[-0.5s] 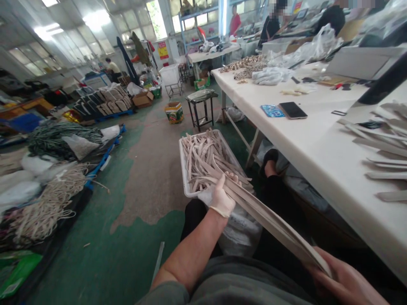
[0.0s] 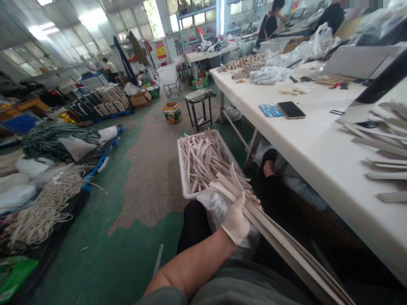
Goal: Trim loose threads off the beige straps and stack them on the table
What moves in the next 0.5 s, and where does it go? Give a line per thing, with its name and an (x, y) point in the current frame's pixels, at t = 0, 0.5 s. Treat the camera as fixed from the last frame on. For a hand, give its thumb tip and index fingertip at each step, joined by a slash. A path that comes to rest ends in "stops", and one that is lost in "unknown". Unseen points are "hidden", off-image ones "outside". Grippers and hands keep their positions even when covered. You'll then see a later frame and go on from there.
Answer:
bundle of beige straps: (273, 233) (283, 241)
left hand: (244, 192)/(247, 193) (301, 252)/(308, 251)

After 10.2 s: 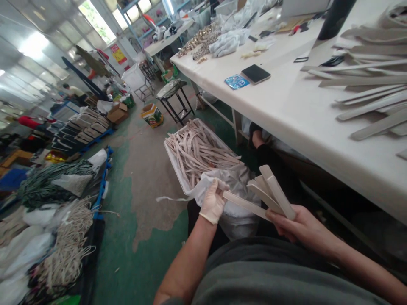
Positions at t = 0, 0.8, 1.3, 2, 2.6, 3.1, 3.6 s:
bundle of beige straps: (279, 202) (271, 202) (257, 195) (224, 204) (213, 207) (231, 198) (230, 203)
single beige strap: (247, 205) (244, 207) (242, 203) (203, 222) (197, 219) (215, 216) (214, 217)
thin white strap sleeve: (188, 197) (197, 197) (199, 197) (161, 232) (163, 240) (171, 222) (176, 218)
left hand: (216, 176)/(217, 182) (217, 184)/(218, 190) (228, 193)/(227, 197) (184, 220)/(192, 217) (196, 220)/(205, 215) (191, 212)/(199, 209) (199, 216)/(204, 215)
right hand: (263, 215)/(277, 228) (258, 214)/(269, 226) (245, 206)/(256, 216) (214, 219)/(231, 228) (213, 222)/(230, 229) (225, 216)/(243, 226) (227, 220)/(243, 228)

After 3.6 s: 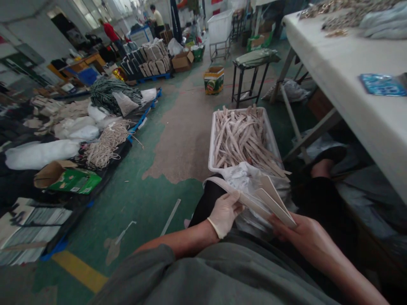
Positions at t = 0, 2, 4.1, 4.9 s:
bundle of beige straps: (279, 205) (402, 229) (336, 218) (363, 231)
single beige strap: (251, 204) (271, 250) hidden hidden
thin white strap sleeve: (213, 180) (297, 176) hidden hidden
left hand: (240, 193)/(239, 196) (294, 196)/(298, 204) (273, 165)/(267, 165) (262, 194)/(260, 196)
right hand: (267, 215)/(276, 233) (376, 218)/(329, 199) (326, 220)/(317, 217) (342, 229)/(333, 234)

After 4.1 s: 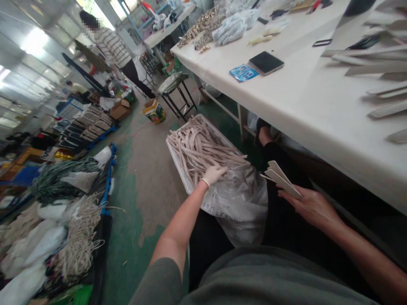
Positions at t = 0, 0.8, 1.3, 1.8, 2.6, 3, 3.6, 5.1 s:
bundle of beige straps: (285, 184) (304, 182) (275, 192) (268, 181) (257, 164) (255, 165) (258, 164) (254, 208)
thin white strap sleeve: hidden hidden (225, 217) (234, 215) (250, 212) (251, 200) (255, 212) (205, 200)
left hand: (224, 165)/(222, 167) (236, 192)/(237, 194) (227, 203)/(224, 207) (244, 227)/(248, 222) (251, 229)/(261, 242) (250, 214)/(251, 216) (262, 248)/(268, 247) (222, 206)/(225, 208)
right hand: (279, 192)/(276, 190) (293, 190)/(293, 198) (263, 210)/(256, 212) unknown

